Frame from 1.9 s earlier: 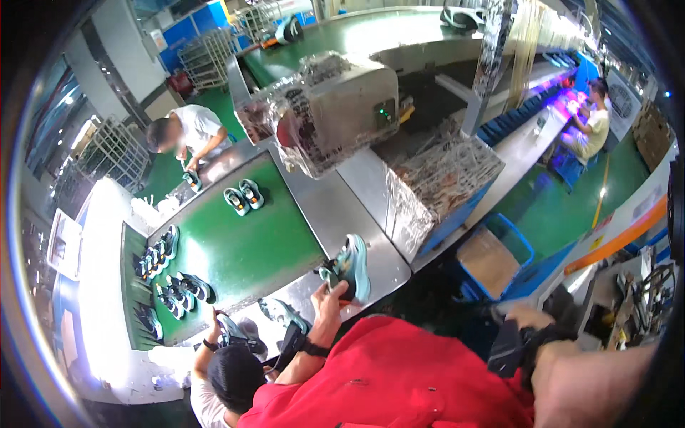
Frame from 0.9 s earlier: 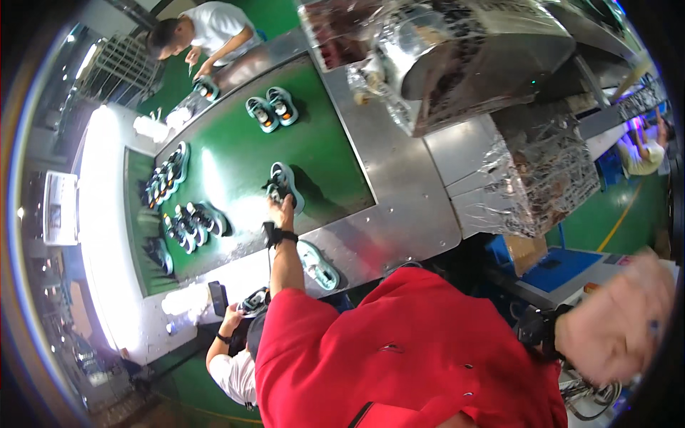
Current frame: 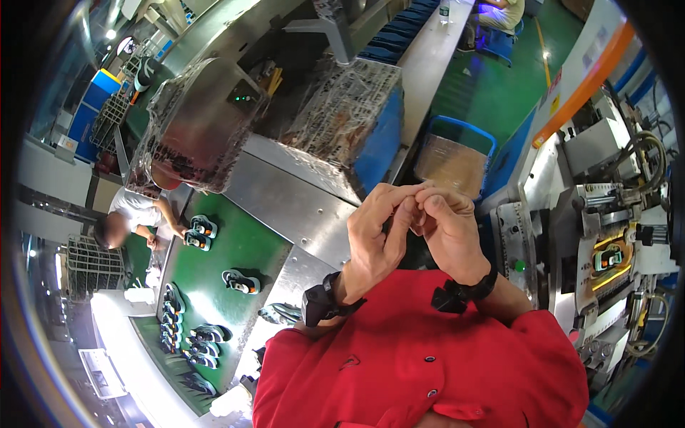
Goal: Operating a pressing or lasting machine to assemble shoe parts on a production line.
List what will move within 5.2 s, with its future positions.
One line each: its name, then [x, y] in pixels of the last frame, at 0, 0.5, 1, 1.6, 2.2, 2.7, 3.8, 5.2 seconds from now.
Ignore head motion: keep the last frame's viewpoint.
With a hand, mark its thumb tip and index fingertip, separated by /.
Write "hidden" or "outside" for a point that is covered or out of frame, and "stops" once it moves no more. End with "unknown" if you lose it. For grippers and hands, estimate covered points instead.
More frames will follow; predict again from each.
black and turquoise sneaker: hidden hidden hidden hidden hidden [137, 71] [134, 91] outside
left hand: [412, 197]/[419, 187] [446, 234]/[449, 216] [461, 246]/[464, 237] [442, 227]/[444, 222] [430, 209]/[438, 199] [395, 197]/[408, 174] [359, 142]/[353, 125] [310, 52]/[360, 31]
right hand: [433, 199]/[420, 197] [461, 227]/[452, 226] [463, 243]/[465, 238] [459, 230]/[460, 230] [474, 203]/[469, 201] [432, 165]/[421, 151] [151, 80]/[139, 70] [416, 90]/[468, 16]

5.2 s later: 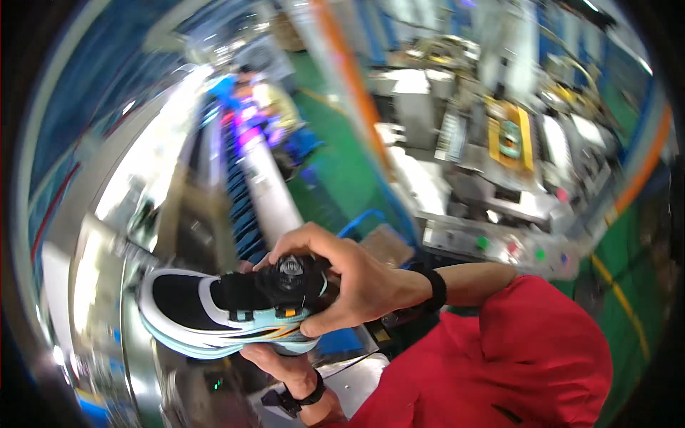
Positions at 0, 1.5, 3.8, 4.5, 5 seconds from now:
black and turquoise sneaker: [511, 139] [463, 167] [363, 408] outside hidden
black and turquoise sneaker: [233, 308] [514, 138] hidden hidden hidden
black and turquoise sneaker: hidden hidden [150, 390] [148, 376] [138, 377]
left hand: [238, 351]/[238, 296] [457, 187]/[443, 179] [372, 405]/[366, 408] outside [294, 418]/[299, 401]
right hand: [306, 329]/[275, 254] [512, 127]/[518, 127] [396, 95]/[384, 85] [148, 369]/[131, 360] [150, 361]/[110, 352]

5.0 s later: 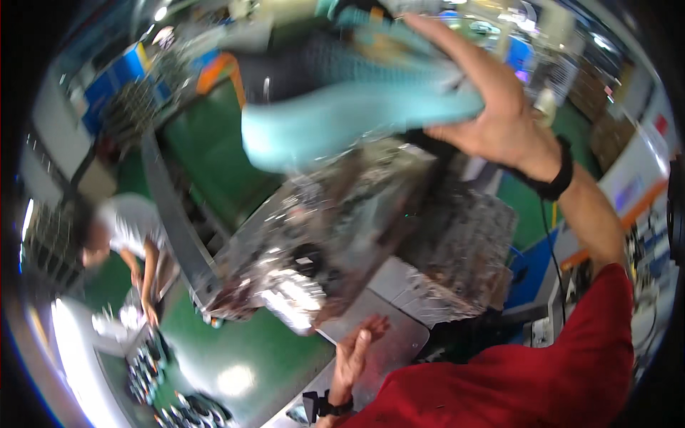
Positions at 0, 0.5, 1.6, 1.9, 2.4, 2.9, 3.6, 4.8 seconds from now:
black and turquoise sneaker: [348, 94] [577, 321] [612, 392] [603, 355] [609, 352] [609, 352] hidden hidden
black and turquoise sneaker: hidden hidden [611, 357] [619, 348] [558, 348] [440, 378] [260, 354] hidden
black and turquoise sneaker: hidden hidden hidden hidden hidden [275, 111] [290, 87] [591, 328]
left hand: [367, 332]/[373, 314] [578, 312]/[581, 325] [600, 359]/[601, 353] [594, 355]/[593, 340] [530, 365]/[527, 349] [431, 382]/[414, 376] [284, 365]/[265, 367] [588, 327]/[590, 324]
right hand: [425, 123]/[415, 28] [582, 352]/[621, 311] unknown

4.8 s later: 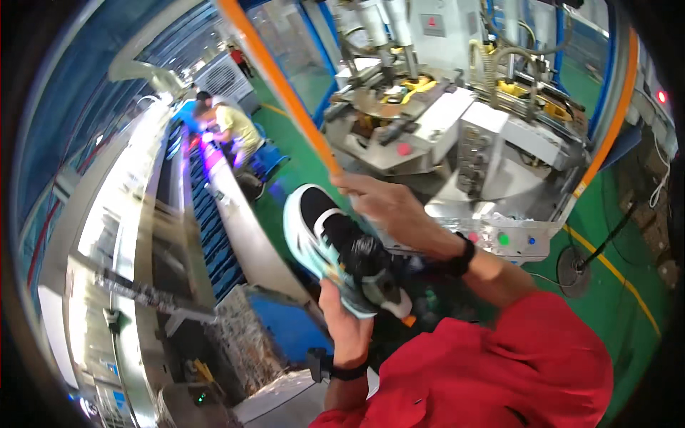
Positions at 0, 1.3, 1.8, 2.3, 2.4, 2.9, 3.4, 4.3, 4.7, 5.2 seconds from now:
black and turquoise sneaker: [342, 255] [533, 130] [471, 141] [465, 133] [465, 133] hidden hidden hidden hidden hidden
black and turquoise sneaker: hidden [483, 109] [385, 166] [403, 258] [397, 277] outside outside outside hidden hidden
black and turquoise sneaker: hidden hidden hidden hidden hidden [127, 406] [127, 406] [123, 402] [201, 347] [463, 185]
left hand: [323, 279]/[339, 253] [477, 146]/[473, 146] [376, 242]/[360, 235] [395, 323]/[379, 320] [395, 332]/[383, 332] [360, 411]/[354, 413] outside [313, 421]/[314, 414] [195, 400]/[206, 347] [460, 185]/[449, 176]
right hand: [354, 207]/[341, 177] [540, 122]/[547, 121] [472, 134]/[480, 128] [427, 252]/[425, 248] [430, 251]/[426, 248] [266, 246]/[258, 242] [125, 400]/[106, 391] [108, 387]/[104, 381] [140, 281]/[138, 286] [488, 193]/[488, 166]

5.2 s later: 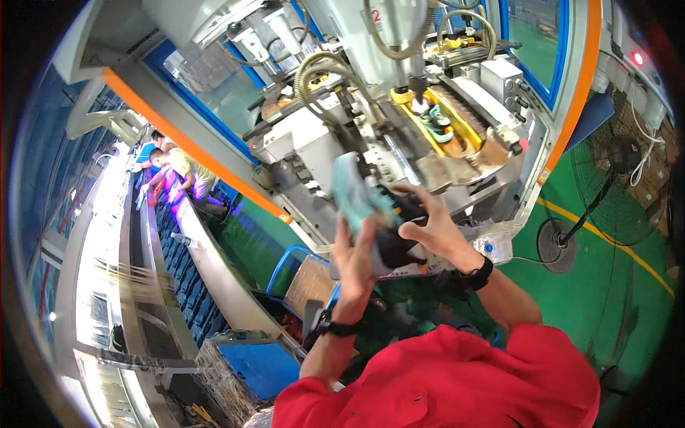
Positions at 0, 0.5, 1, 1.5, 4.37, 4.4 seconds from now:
black and turquoise sneaker: [375, 214] [512, 159] [445, 112] [399, 132] hidden hidden
black and turquoise sneaker: [436, 122] [403, 127] [394, 142] [281, 263] hidden hidden
black and turquoise sneaker: hidden hidden hidden hidden [326, 259] [345, 246]
left hand: [365, 220]/[358, 206] [414, 139]/[398, 141] [398, 159]/[397, 159] [294, 309]/[285, 304] [327, 273]/[320, 254] [345, 260]/[332, 243]
right hand: [394, 229]/[397, 189] [522, 168]/[528, 152] [444, 101]/[456, 93] [395, 129]/[402, 114] [358, 263]/[354, 228] [364, 265]/[366, 223]

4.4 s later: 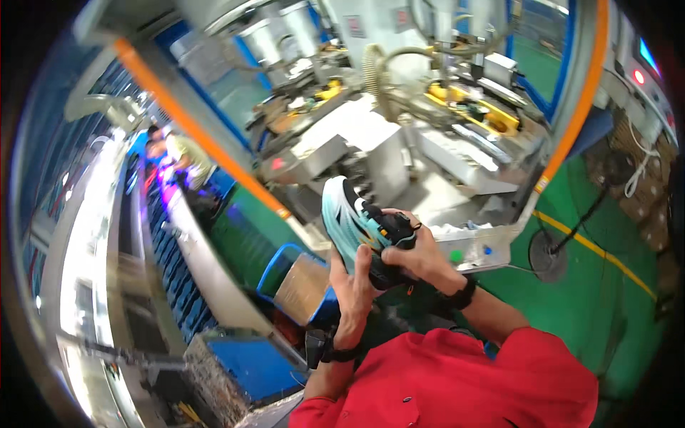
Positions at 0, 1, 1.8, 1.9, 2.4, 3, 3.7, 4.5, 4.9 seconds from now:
black and turquoise sneaker: [366, 232] [496, 123] [406, 133] [406, 133] [406, 133] hidden hidden hidden hidden
black and turquoise sneaker: hidden [417, 123] [304, 294] [324, 318] outside outside outside hidden hidden
black and turquoise sneaker: hidden hidden hidden hidden outside outside [121, 427] [246, 300] [479, 174]
left hand: [363, 247]/[349, 231] [421, 141]/[415, 140] [337, 327]/[321, 328] [351, 336]/[338, 340] [347, 425]/[344, 427] outside outside [220, 314]/[232, 289] [434, 163]/[421, 159]
right hand: [382, 254]/[385, 213] [500, 116]/[508, 108] [391, 187]/[387, 185] [386, 242]/[384, 240] [285, 257]/[276, 250] [133, 427]/outside outside/[113, 426] [292, 347]/[278, 282] [487, 183]/[493, 162]

